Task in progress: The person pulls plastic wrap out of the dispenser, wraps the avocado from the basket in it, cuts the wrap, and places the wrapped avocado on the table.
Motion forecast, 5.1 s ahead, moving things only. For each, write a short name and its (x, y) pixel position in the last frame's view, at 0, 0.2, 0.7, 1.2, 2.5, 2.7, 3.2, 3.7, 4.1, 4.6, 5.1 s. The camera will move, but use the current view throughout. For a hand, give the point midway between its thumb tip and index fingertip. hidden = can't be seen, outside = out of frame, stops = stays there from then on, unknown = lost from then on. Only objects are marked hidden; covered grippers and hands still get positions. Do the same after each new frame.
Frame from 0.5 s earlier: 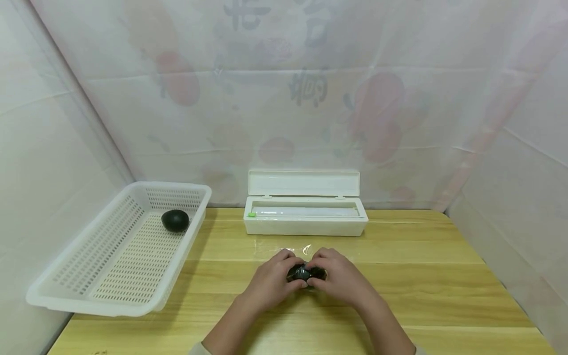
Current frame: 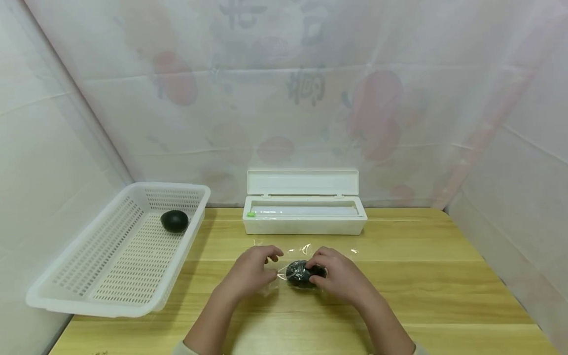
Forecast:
dark green avocado: (304, 274) (305, 274) (305, 273) (304, 274) (304, 266) (304, 264) (303, 261) stops
sheet of clear plastic wrap: (303, 258) (303, 259) (303, 258) (303, 258) (305, 251) (304, 251) stops
left hand: (288, 266) (285, 269) (283, 259) (284, 267) (309, 262) (311, 266) (310, 264) stops
right hand: (316, 277) (317, 278) (316, 278) (316, 278) (317, 270) (319, 267) (323, 261) (323, 267) (323, 263) (329, 262) (330, 263)

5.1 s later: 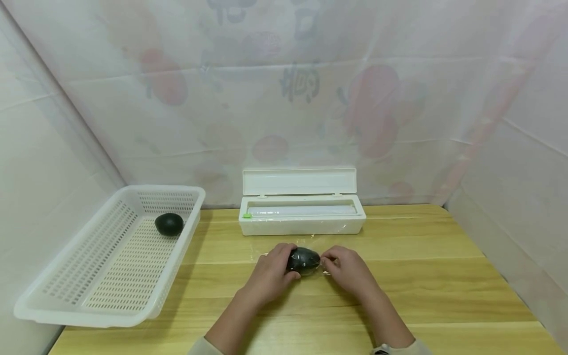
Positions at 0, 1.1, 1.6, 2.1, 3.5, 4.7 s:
dark green avocado: (302, 260) (302, 260) (299, 258) (300, 256) (303, 248) (303, 243)
left hand: (307, 263) (308, 263) (301, 259) (297, 261) (309, 249) (308, 241)
right hand: (329, 263) (331, 263) (310, 262) (311, 258) (317, 252) (335, 243)

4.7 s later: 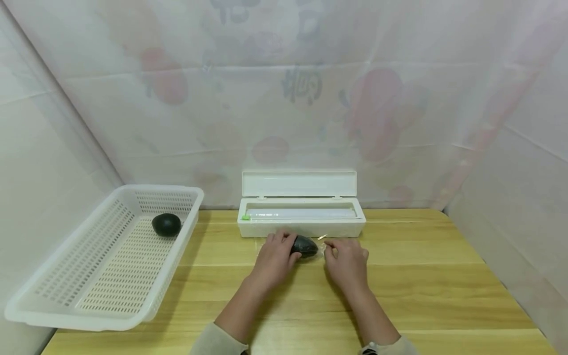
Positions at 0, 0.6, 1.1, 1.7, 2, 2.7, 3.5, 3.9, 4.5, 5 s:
sheet of clear plastic wrap: (305, 244) (301, 243) (302, 242) (305, 240) (304, 239) (299, 241) (299, 241) (297, 243) (294, 244) (291, 244)
left hand: (307, 244) (307, 241) (306, 243) (307, 242) (307, 240) (294, 240) (296, 241) (270, 223) (262, 219) (262, 220)
right hand: (334, 247) (323, 249) (316, 248) (318, 245) (317, 245) (306, 244) stops

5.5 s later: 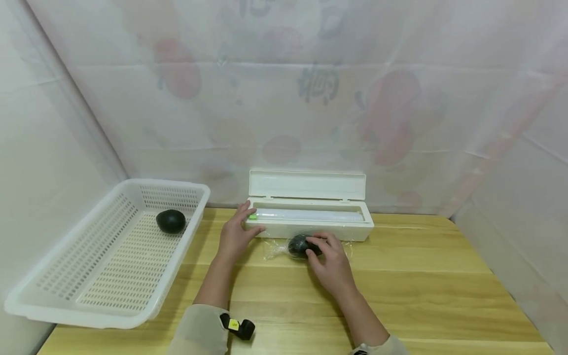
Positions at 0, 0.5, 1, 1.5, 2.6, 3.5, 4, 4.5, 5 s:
right hand: (314, 248) (272, 222) (260, 220) (258, 219) (290, 222) (300, 223) (310, 222) (314, 222) (325, 221)

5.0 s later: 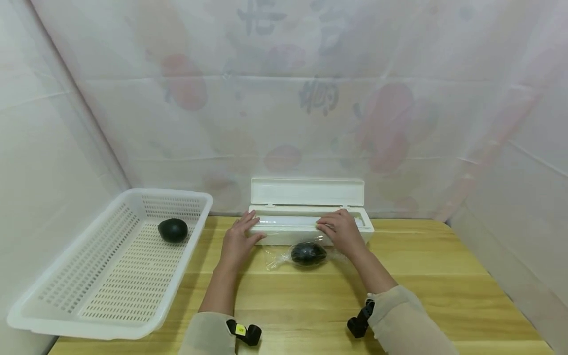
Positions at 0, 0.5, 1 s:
right hand: (326, 227) (351, 228) (377, 227)

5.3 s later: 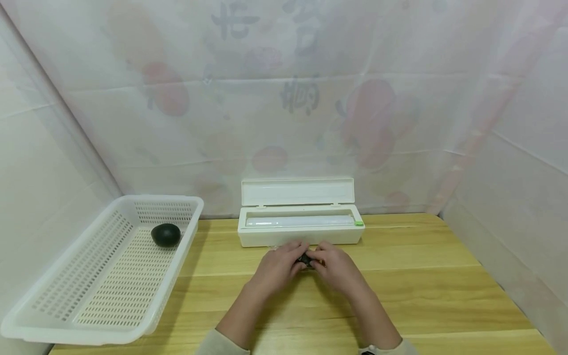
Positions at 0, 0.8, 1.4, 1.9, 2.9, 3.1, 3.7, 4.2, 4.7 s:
dark green avocado: (303, 260) (303, 258) (299, 260) (304, 265) (306, 263) (306, 264) (306, 270) (308, 273) (304, 275)
sheet of clear plastic wrap: (304, 259) (311, 258) (305, 263) (304, 268) (305, 261) (305, 263) (305, 270) stops
left hand: (316, 255) (313, 253) (308, 258) (318, 264) (310, 267) (310, 268) (306, 271) (310, 275) (311, 257)
right hand: (317, 260) (329, 258) (326, 269) (318, 272) (313, 268) (313, 269) (315, 265) (319, 263) (314, 258)

